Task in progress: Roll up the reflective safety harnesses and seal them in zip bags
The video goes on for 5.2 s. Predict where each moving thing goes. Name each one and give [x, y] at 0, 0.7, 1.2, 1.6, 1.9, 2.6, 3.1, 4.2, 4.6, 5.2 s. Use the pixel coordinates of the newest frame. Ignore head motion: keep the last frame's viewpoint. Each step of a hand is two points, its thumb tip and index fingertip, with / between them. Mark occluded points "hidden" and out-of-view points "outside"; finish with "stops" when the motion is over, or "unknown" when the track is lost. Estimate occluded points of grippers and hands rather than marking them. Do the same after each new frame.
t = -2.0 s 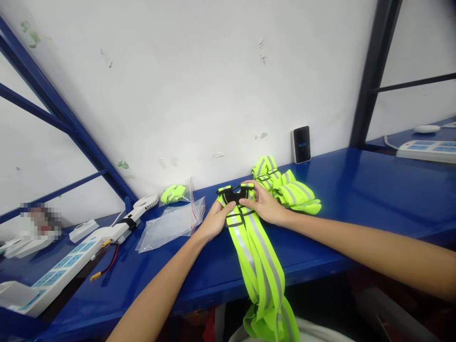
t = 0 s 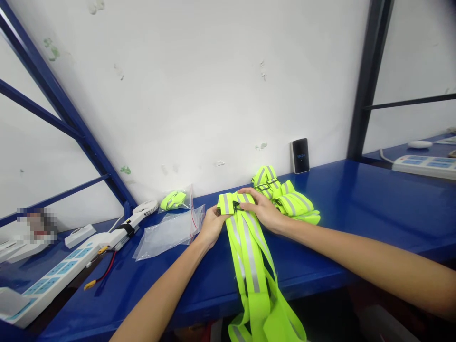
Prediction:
neon yellow reflective safety harness: [250, 261] [253, 259] [248, 262] [247, 261] [242, 259] [242, 264] [243, 258] [247, 256] [246, 256] [234, 249]
left hand: [236, 213]/[235, 205] [228, 204]/[228, 196] [230, 206]/[227, 197] [230, 207]/[226, 200] [232, 206]/[228, 200] [231, 210]/[226, 201] [231, 206]/[226, 196] [237, 210]/[233, 197] [237, 211]/[227, 196] [229, 210]/[229, 202]
right hand: [241, 205]/[239, 194] [236, 209]/[232, 212] [234, 213]/[230, 217] [239, 211]/[241, 188] [238, 216]/[236, 189] [240, 204]/[236, 199] [240, 210]/[242, 187] [240, 218]/[243, 186] [238, 216]/[242, 195] [243, 209]/[238, 198]

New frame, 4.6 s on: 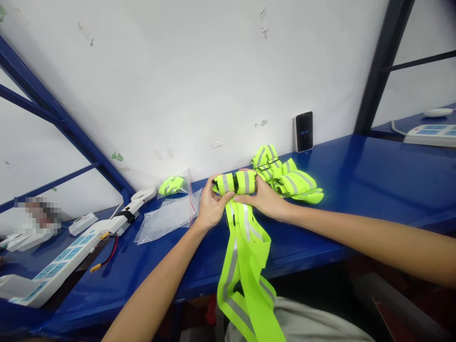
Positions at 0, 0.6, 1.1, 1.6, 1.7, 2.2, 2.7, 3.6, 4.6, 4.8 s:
neon yellow reflective safety harness: [244, 236] [232, 229] [233, 220] [231, 204] [230, 204] [235, 208] [229, 202] [231, 201] [233, 194] [235, 196]
left hand: [234, 193]/[224, 177] [226, 192]/[226, 184] [233, 193]/[233, 186] [223, 186]/[220, 178] [224, 186]/[219, 178] [229, 191]/[224, 179] [225, 190]/[221, 177] [226, 193]/[220, 172] [233, 198]/[227, 183] [234, 201]/[227, 181]
right hand: [235, 197]/[239, 176] [241, 190]/[235, 179] [243, 195]/[242, 183] [237, 200]/[239, 163] [237, 200]/[238, 167] [235, 201]/[232, 193] [246, 192]/[239, 167] [240, 197]/[237, 179] [240, 192]/[238, 180] [240, 199]/[237, 187]

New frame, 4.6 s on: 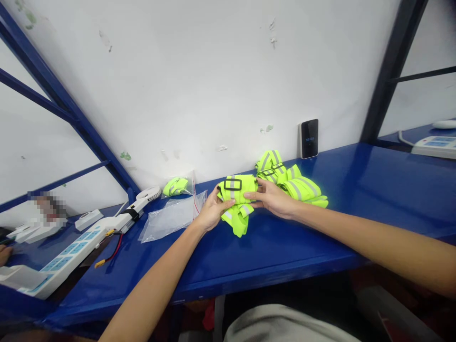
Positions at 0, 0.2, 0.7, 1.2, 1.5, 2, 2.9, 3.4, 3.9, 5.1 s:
neon yellow reflective safety harness: [237, 198] [239, 200] [239, 194] [240, 205] [239, 208] [238, 210] [237, 211] [246, 196] [248, 198] [239, 209]
left hand: [237, 201]/[232, 186] [238, 204]/[232, 184] [237, 199]/[241, 196] [229, 191]/[225, 188] [229, 193]/[223, 187] [230, 194]/[229, 186] [230, 193]/[233, 186] [243, 209]/[236, 184] [244, 210]/[236, 189] [247, 209]/[232, 203]
right hand: [244, 196]/[242, 184] [244, 203]/[242, 190] [246, 196]/[238, 175] [251, 213]/[234, 195] [245, 220]/[229, 197] [240, 226]/[227, 207] [240, 224]/[228, 209] [246, 188]/[245, 182] [247, 188]/[245, 185] [236, 189]/[236, 195]

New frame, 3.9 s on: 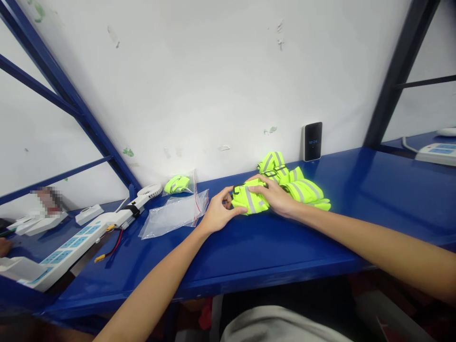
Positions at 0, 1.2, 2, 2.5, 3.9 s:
neon yellow reflective safety harness: [250, 198] [241, 209] [245, 205] [250, 204] [251, 188]
clear plastic zip bag: [177, 214] [177, 214] [177, 214] [181, 210] [212, 201]
left hand: [246, 209]/[239, 188] [249, 209]/[234, 203] [247, 208]/[243, 198] [192, 223]/[191, 190] [243, 216]/[240, 174]
right hand: [250, 188]/[247, 185] [238, 188]/[238, 194] [241, 184]/[242, 192] [241, 183]/[241, 191] [253, 168]/[248, 175]

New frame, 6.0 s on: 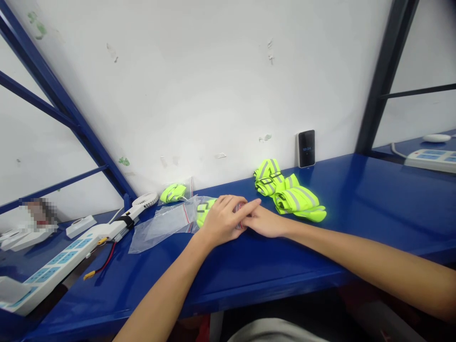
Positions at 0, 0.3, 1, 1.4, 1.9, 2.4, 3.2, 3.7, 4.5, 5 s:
neon yellow reflective safety harness: [209, 212] [209, 214] [230, 206] [237, 211] [241, 221] [244, 230] [248, 235] [257, 242] [254, 239] [254, 239]
clear plastic zip bag: [211, 215] [212, 216] [226, 204] [237, 205] [241, 215] [244, 224] [249, 233] [259, 240] [256, 238] [255, 238]
left hand: [243, 220]/[258, 201] [247, 221]/[263, 204] [226, 193]/[209, 171] [223, 198]/[207, 175] [230, 202]/[235, 195] [236, 211]/[239, 200] [235, 217]/[237, 216] [239, 212]/[237, 212] [235, 205]/[234, 209] [236, 206]/[235, 209]
right hand: [242, 220]/[236, 222] [242, 217]/[234, 218] [229, 223]/[228, 191] [243, 194]/[240, 188] [238, 202]/[240, 195] [242, 196]/[240, 199] [242, 200]/[239, 195] [241, 206]/[240, 204] stops

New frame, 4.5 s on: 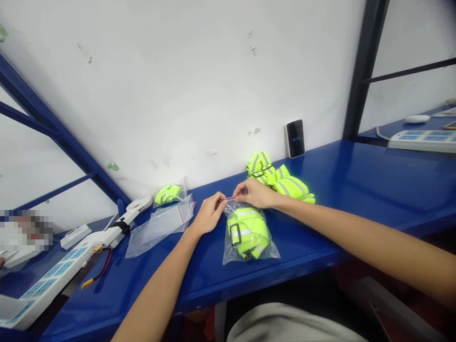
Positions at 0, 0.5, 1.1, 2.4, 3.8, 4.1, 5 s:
neon yellow reflective safety harness: [248, 232] [248, 232] [248, 232] [247, 234] [241, 233] stops
clear plastic zip bag: [249, 231] [249, 231] [249, 231] [248, 233] [243, 235] stops

